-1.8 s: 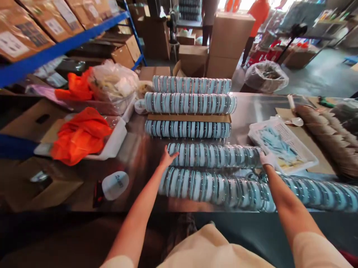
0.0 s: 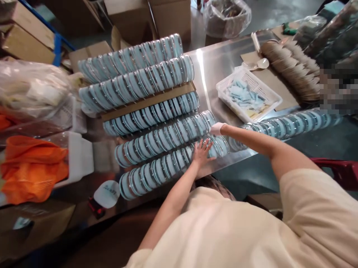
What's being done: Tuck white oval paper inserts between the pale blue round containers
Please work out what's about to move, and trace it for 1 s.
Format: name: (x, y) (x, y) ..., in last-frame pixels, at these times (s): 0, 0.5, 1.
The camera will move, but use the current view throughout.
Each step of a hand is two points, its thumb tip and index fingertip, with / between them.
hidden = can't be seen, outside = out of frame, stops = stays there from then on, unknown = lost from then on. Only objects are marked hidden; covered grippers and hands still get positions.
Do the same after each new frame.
left hand: (214, 157)/(213, 142) (214, 158)/(213, 144) (226, 191)/(227, 185)
right hand: (214, 135)/(214, 136) (222, 156)/(223, 156) (225, 139)/(222, 136)

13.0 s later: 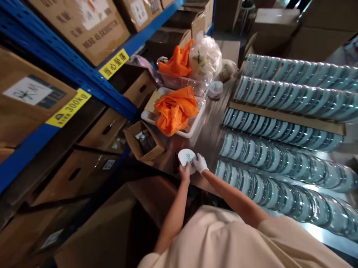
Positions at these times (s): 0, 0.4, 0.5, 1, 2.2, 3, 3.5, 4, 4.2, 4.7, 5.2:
stack of white oval paper inserts: (187, 159) (228, 182) (243, 189) (302, 244) outside (304, 214) (305, 216) (309, 216) (315, 221) (299, 210) (298, 212)
white oval paper insert: hidden hidden hidden hidden hidden hidden hidden hidden (326, 209) (357, 236) (329, 216)
left hand: (187, 160)/(186, 159) (228, 180)/(223, 168) (246, 183)/(241, 174) (321, 243)/(304, 230) outside (310, 209)/(300, 201) (308, 209)/(300, 201) (314, 210)/(302, 200) (326, 213)/(310, 201) (302, 199)/(289, 180) (302, 203)/(295, 190)
right hand: (195, 160)/(196, 155) (240, 184)/(234, 179) (257, 195)/(252, 188) (327, 262)/(313, 255) outside outside outside (352, 231)/(345, 233) (350, 227)/(342, 222) outside (337, 226)/(326, 224)

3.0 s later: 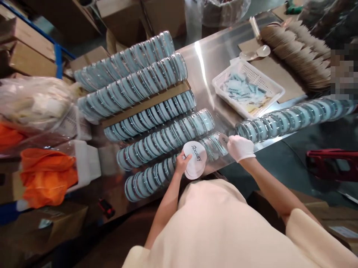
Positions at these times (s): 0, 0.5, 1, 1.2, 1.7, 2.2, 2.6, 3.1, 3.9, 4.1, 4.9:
stack of white oval paper inserts: (194, 160) (195, 160) (196, 159) (195, 161) (190, 160) (192, 161) (193, 161) (193, 161) (187, 179) (184, 173) (181, 169)
white oval paper insert: hidden hidden hidden (198, 146) (217, 149) (212, 145) hidden hidden hidden hidden hidden
white oval paper insert: hidden hidden hidden hidden hidden hidden hidden hidden (202, 159) (213, 154) hidden
left hand: (192, 155)/(191, 152) (193, 155)/(191, 151) (193, 153)/(191, 150) (193, 152)/(191, 148) (184, 152)/(178, 143) (189, 154)/(186, 146) (189, 155)/(187, 147) (189, 153)/(186, 148) (189, 168)/(189, 162) (177, 164)/(177, 158) (175, 162)/(175, 156)
right hand: (229, 140)/(231, 143) (227, 141)/(226, 143) (221, 144)/(222, 148) (211, 147)/(213, 145) (222, 150)/(224, 153) (215, 149)/(215, 150) (212, 147)/(210, 145) (213, 156)/(211, 159) (212, 162)/(211, 160) (223, 158)/(222, 155) (201, 155)/(198, 156)

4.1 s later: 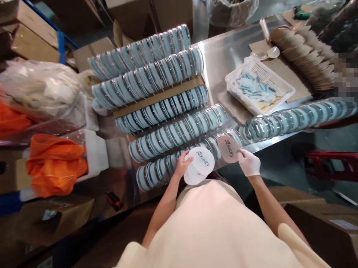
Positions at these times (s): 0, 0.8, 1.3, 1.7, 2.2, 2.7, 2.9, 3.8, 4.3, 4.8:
stack of white oval paper inserts: (199, 165) (195, 162) (191, 177) (187, 170) (181, 165) (181, 163) (181, 163) (177, 165) (175, 164) (173, 162)
white oval paper insert: hidden hidden (207, 155) (205, 154) (218, 149) (212, 156) (206, 154) hidden hidden hidden
white oval paper insert: hidden hidden hidden hidden hidden hidden hidden (197, 148) (196, 156) hidden
left hand: (193, 156)/(191, 152) (190, 155)/(188, 149) (191, 167)/(189, 159) (182, 159)/(185, 154) (178, 159)/(178, 156) (177, 158)/(177, 156) (177, 159)/(177, 156) (172, 158)/(174, 154) (169, 159)/(167, 154) (166, 157)/(167, 155)
right hand: (239, 152)/(236, 149) (215, 149)/(211, 151) (216, 154)/(214, 153) (214, 152)/(214, 155) (224, 153)/(224, 151) (216, 150)/(215, 152) (208, 152)/(207, 152) (205, 151)/(203, 148) (197, 157)/(196, 155) (193, 155)/(197, 157)

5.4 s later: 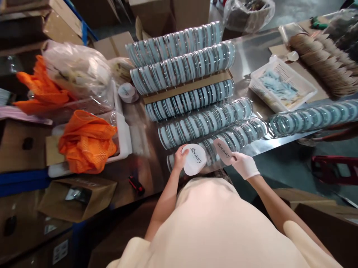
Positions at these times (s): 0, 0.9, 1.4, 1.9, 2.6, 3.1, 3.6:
stack of white oval paper inserts: (194, 159) (195, 161) (194, 161) (195, 160) (186, 162) (187, 163) (186, 160)
left hand: (188, 149)/(187, 146) (190, 151)/(190, 147) (190, 151)/(190, 147) (192, 149)/(189, 148) (180, 151)/(180, 151) (182, 152)/(182, 151) (179, 150)/(179, 151)
right hand: (234, 159)/(230, 156) (217, 153)/(217, 155) (214, 152)/(212, 150) (213, 150)/(215, 154) (213, 155)/(214, 158) unknown

